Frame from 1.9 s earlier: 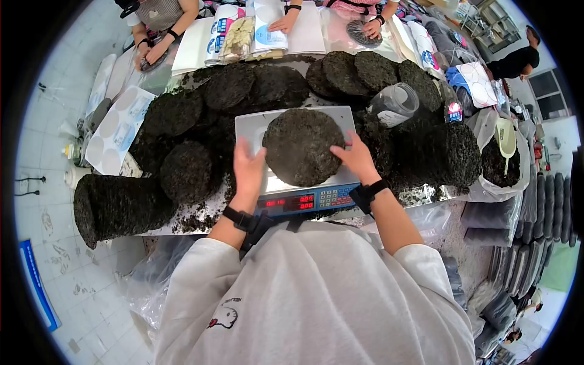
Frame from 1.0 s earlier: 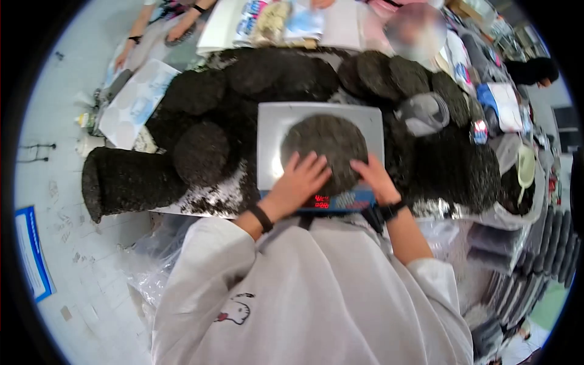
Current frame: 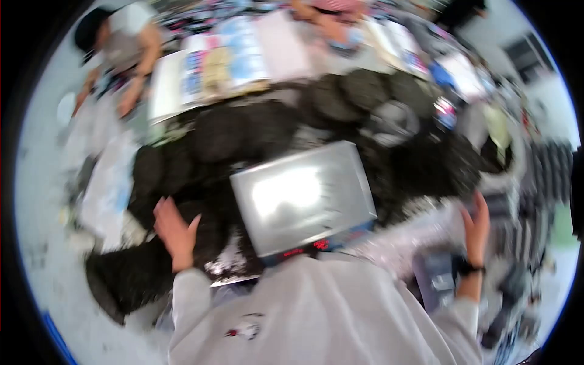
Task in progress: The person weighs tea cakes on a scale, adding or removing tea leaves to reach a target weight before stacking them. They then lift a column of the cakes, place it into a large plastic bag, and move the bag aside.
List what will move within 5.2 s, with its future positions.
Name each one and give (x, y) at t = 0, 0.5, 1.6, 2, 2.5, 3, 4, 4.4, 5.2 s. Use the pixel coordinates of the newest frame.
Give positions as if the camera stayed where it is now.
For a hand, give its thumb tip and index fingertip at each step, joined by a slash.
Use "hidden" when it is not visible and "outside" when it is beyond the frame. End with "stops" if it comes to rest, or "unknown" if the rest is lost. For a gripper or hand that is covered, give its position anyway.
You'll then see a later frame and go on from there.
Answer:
round blackish tea cake: (464, 167) (466, 171) (289, 217) hidden hidden hidden (293, 205) (314, 198) hidden
round dark green tea cake: (199, 233) (199, 233) (250, 231) (298, 219) (301, 215) (300, 214) (271, 214) (205, 258) (319, 203)
left hand: (194, 215)/(168, 196) (216, 246)/(198, 223) (231, 258)/(228, 239) (273, 237)/(270, 220) (281, 225)/(280, 215) (281, 225)/(278, 215) (289, 234)/(276, 211) (195, 284)/(183, 270) (211, 229)/(194, 219)
right hand: (464, 209)/(477, 190) (458, 191)/(470, 175) (334, 240)/(322, 222) (339, 236)/(334, 229) (328, 209)/(329, 207) (313, 207)/(313, 205) (322, 254)/(313, 207) (360, 194)/(356, 184) (391, 193)/(395, 177)

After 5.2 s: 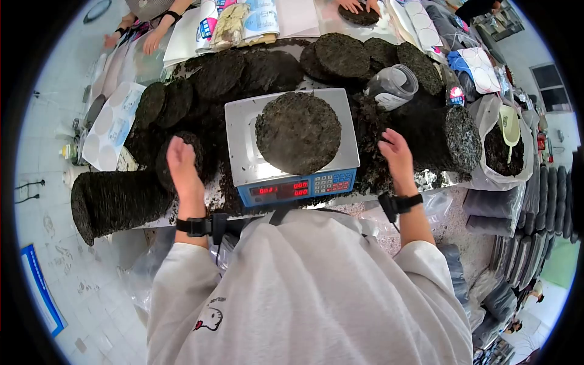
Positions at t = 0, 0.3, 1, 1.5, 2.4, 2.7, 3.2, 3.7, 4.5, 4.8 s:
round dark green tea cake: (298, 133) (298, 133) (216, 125) (188, 85) stops
round blackish tea cake: (463, 139) (463, 139) (463, 139) (463, 139) (443, 113) (358, 94) (311, 128) (311, 128) (313, 148) (331, 113)
round dark green tea cake: (179, 161) (179, 161) (179, 161) (179, 161) (189, 152) (198, 117) (174, 135) (191, 158) (231, 128) (241, 117)
left hand: (188, 144)/(176, 136) (202, 128)/(185, 106) (201, 152)/(208, 129) (186, 118)/(171, 92) (159, 163)/(152, 152) (182, 145)/(185, 136) (182, 176)/(174, 164) (198, 198)/(187, 185) (204, 162)/(192, 149) (206, 149)/(202, 136)
right hand: (380, 141)/(386, 127) (391, 100)/(397, 83) (317, 144)/(315, 132) (445, 144)/(471, 127) (461, 153)/(463, 139) (393, 138)/(391, 121) (357, 147)/(369, 131) (306, 114)/(305, 114) (335, 177)/(320, 157) (353, 145)/(354, 122)

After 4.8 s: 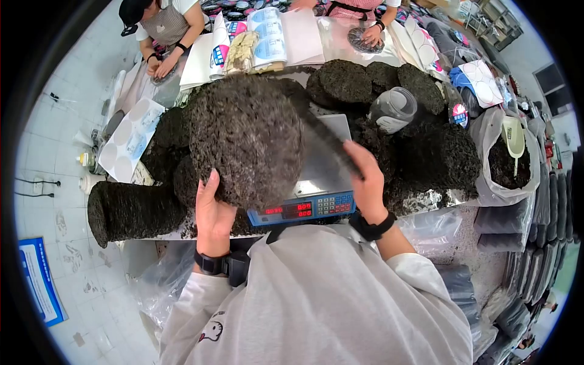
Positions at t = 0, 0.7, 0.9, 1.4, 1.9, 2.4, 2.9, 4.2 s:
round blackish tea cake: (324, 139) (277, 140) (272, 160) (259, 156) hidden hidden hidden hidden
round dark green tea cake: (245, 142) (267, 149) (273, 149) (287, 150) (297, 151) (290, 149) (293, 164) (169, 122)
round blackish tea cake: (459, 157) (459, 157) (459, 157) (459, 157) (459, 157) (459, 157) (455, 147) (293, 134)
left hand: (214, 169)/(212, 158) (253, 162)/(246, 148) (244, 183)/(249, 159) (232, 189)/(231, 168) (291, 200)/(299, 165) (223, 146)/(207, 119) (286, 192)/(297, 175) (256, 136)/(268, 124)
right hand: (346, 167)/(345, 146) (302, 195)/(307, 147) (293, 205)/(273, 192) (349, 177)/(352, 151) (452, 165)/(475, 147) (451, 173)/(459, 154) (455, 177)/(459, 154) (321, 168)/(305, 162)

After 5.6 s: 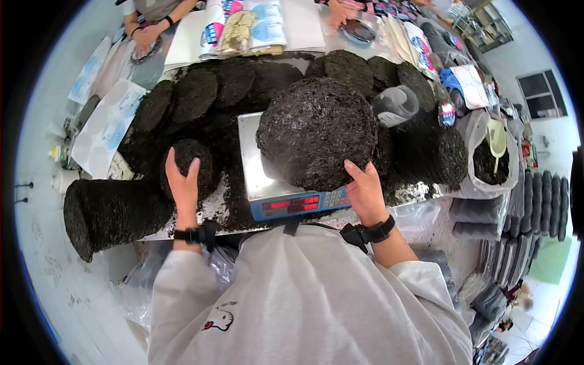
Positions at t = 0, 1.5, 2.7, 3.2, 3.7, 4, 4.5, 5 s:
round blackish tea cake: (318, 134) hidden hidden (338, 147) hidden hidden hidden hidden
round dark green tea cake: (187, 170) (322, 155) (316, 151) (315, 132) (327, 149) (327, 149) (305, 155) (214, 75)
small clump of dark leaves: hidden hidden (386, 147) (379, 133) hidden hidden hidden hidden
left hand: (196, 158)/(172, 147) (204, 157)/(191, 147) (314, 188)/(332, 163) (312, 164)/(315, 138) (315, 171)/(308, 130) (313, 137)/(305, 95) (299, 188)/(311, 174) (211, 188)/(186, 165)
right hand: (348, 159)/(349, 142) (399, 185)/(404, 167) (381, 149)/(389, 141) (380, 135)/(375, 128) (406, 149)/(406, 139) (416, 118)/(415, 107) (327, 154)/(325, 143) (232, 68)/(243, 70)

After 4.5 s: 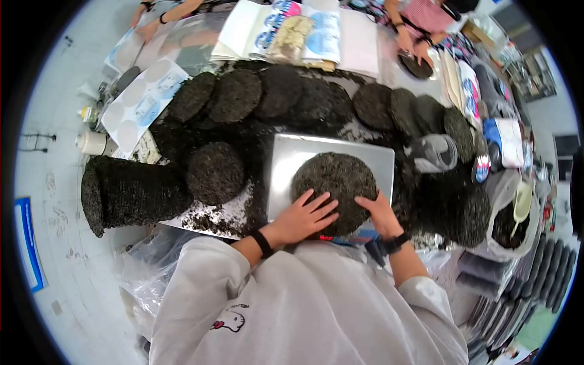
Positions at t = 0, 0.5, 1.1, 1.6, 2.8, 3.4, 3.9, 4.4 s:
round dark green tea cake: (334, 193) (261, 84) (267, 91) stops
round blackish tea cake: (471, 214) (471, 214) (474, 218) (492, 217) (392, 201) (375, 244) hidden hidden
round dark green tea cake: (214, 172) (214, 172) (214, 172) (226, 180) (175, 181) (364, 165) (346, 192) (346, 192)
left hand: (320, 223)/(335, 213) (235, 195)/(214, 166) (232, 200)/(217, 165) (240, 174)/(221, 145) (165, 204)/(160, 194) (328, 187)/(318, 158) (242, 195)/(227, 179) (331, 218)/(341, 195)
right hand: (356, 196)/(357, 182) (279, 79)/(290, 82) (460, 222)/(482, 215) (496, 243)/(501, 234) (394, 236)/(406, 216) (419, 200)/(423, 171) (403, 213)/(415, 196) (343, 220)/(341, 215)

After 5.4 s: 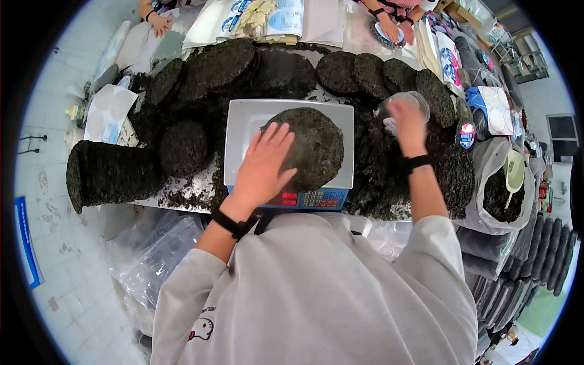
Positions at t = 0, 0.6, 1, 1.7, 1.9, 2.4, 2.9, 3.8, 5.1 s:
left hand: (292, 167)/(292, 131) (306, 175)/(306, 144) unknown
right hand: (393, 105)/(392, 104) (327, 126)/(332, 123) (339, 118)/(338, 120) (332, 125)/(334, 123) (332, 125)/(333, 123) (333, 129)/(335, 129) (340, 125)/(339, 124) (394, 139)/(393, 127) (370, 96)/(386, 86)

